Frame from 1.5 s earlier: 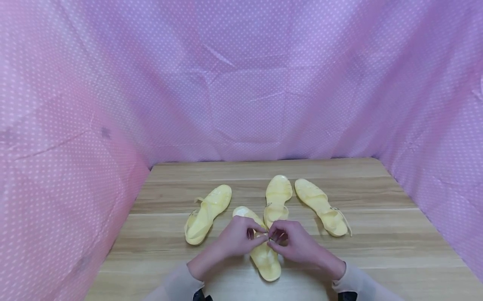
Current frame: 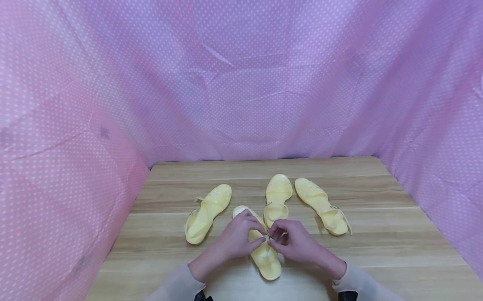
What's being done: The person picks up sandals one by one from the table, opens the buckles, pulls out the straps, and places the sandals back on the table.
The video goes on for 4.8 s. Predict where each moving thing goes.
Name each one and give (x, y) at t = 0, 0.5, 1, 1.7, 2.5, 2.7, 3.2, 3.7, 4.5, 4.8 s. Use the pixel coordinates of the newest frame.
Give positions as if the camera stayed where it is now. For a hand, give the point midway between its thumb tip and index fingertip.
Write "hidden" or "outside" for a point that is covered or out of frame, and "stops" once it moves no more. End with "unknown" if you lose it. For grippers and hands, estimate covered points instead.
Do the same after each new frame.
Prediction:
yellow sandal: (257, 242) (258, 243) (258, 243) (258, 243) (257, 243) (257, 243) (258, 243) (256, 240) (246, 217) (246, 217)
left hand: (264, 241) (264, 241) (263, 241) (263, 242) (262, 243) (263, 242) (260, 234) (255, 211) (268, 202) (271, 206)
right hand: (268, 244) (268, 245) (268, 245) (268, 244) (268, 245) (267, 245) (267, 247) (259, 266) (257, 236) (280, 212)

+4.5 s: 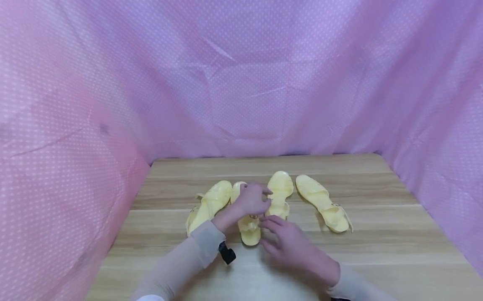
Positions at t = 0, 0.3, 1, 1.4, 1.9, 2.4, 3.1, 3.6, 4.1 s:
yellow sandal: (279, 199) (280, 200) (285, 219) stops
left hand: (269, 199) (272, 204) (279, 227) (278, 225) (275, 235) (279, 234) (282, 234) stops
right hand: (257, 233) (280, 210) (284, 224) (287, 224) (282, 228) stops

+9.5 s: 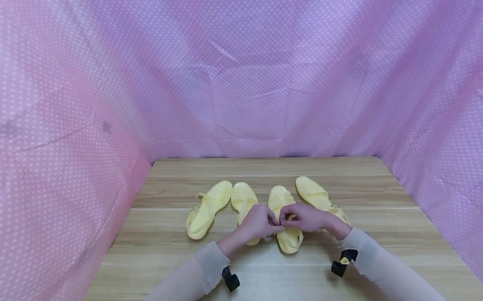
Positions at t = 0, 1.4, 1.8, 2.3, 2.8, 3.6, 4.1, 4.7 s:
left hand: (281, 232) (281, 231) (281, 232) (281, 231) (276, 218) (279, 228) stops
right hand: (281, 227) (280, 227) (281, 227) (279, 226) (273, 222) (285, 225) stops

